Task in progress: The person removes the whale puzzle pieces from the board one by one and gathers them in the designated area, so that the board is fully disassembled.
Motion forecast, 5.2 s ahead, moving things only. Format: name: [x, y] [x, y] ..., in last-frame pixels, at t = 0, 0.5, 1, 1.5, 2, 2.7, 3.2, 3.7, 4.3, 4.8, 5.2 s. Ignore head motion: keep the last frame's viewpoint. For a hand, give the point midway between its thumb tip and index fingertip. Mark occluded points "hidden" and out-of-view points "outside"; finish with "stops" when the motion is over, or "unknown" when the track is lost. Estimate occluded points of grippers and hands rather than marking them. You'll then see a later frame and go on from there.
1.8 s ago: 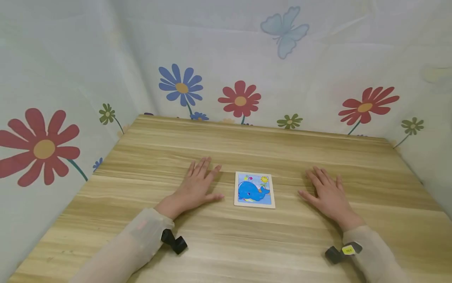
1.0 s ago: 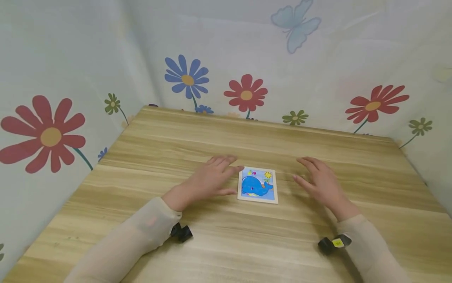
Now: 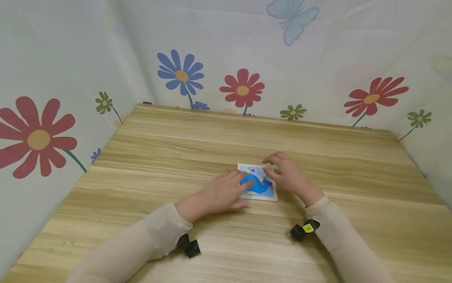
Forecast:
light blue corner puzzle piece: [245, 169] [245, 169] [245, 169] [245, 169] [245, 169] [245, 169] [246, 168] [246, 169] [246, 169] [254, 164] [268, 162]
right hand: [258, 165] [246, 167] [244, 167] [243, 169] [244, 169] [245, 168] [245, 166] [245, 165] [246, 166] [254, 159] [266, 157]

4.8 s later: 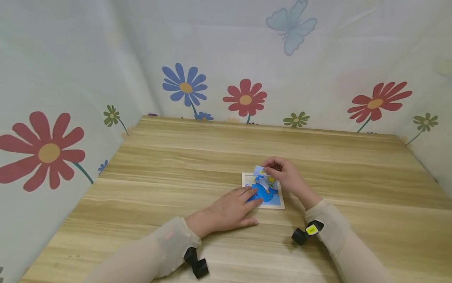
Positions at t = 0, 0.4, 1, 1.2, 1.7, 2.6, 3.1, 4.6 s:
light blue corner puzzle piece: [259, 171] [272, 169] [284, 172] [287, 175] [289, 182] [287, 185] [287, 185] hidden
right hand: [258, 166] [271, 164] [282, 166] [284, 170] [286, 176] [284, 176] [283, 172] [256, 175]

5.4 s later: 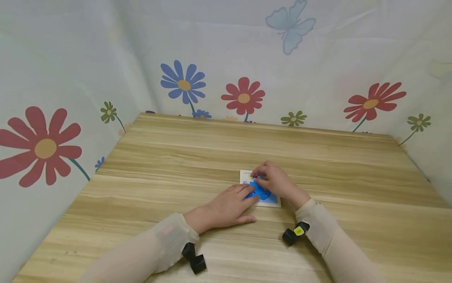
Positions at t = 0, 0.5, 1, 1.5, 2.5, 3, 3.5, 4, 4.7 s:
puzzle piece with pink spot: [257, 177] [257, 177] [257, 177] [257, 178] [257, 176] [261, 174] [268, 171] [280, 171] [294, 178]
right hand: [249, 177] [250, 177] [250, 177] [250, 177] [250, 172] [255, 168] [262, 164] [273, 164] [287, 170]

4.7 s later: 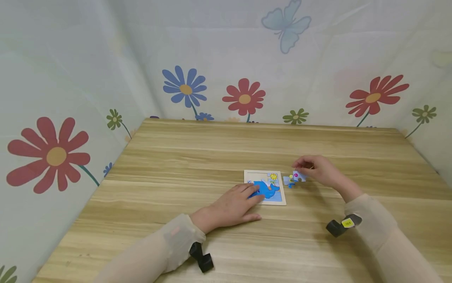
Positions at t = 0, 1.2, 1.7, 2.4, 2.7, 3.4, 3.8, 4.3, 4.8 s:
right hand: [289, 168] [293, 173] [294, 172] [285, 168] [278, 170] [267, 177] stops

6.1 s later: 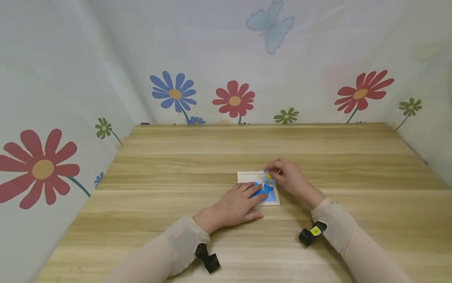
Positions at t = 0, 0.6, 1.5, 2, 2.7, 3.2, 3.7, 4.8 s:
puzzle piece with yellow sun: [268, 177] [277, 173] [294, 172] [303, 177] [310, 181] stops
right hand: [262, 170] [270, 167] [286, 168] [295, 171] [300, 174] [299, 174] [298, 173] [291, 170]

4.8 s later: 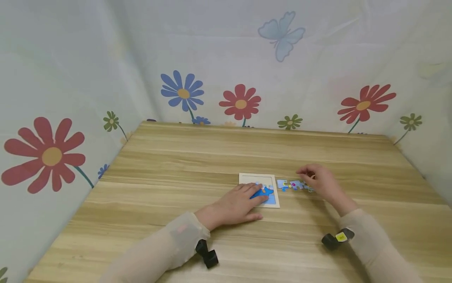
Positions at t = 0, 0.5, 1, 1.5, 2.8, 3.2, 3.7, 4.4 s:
right hand: [293, 174] [283, 174] [275, 178] [265, 181] stops

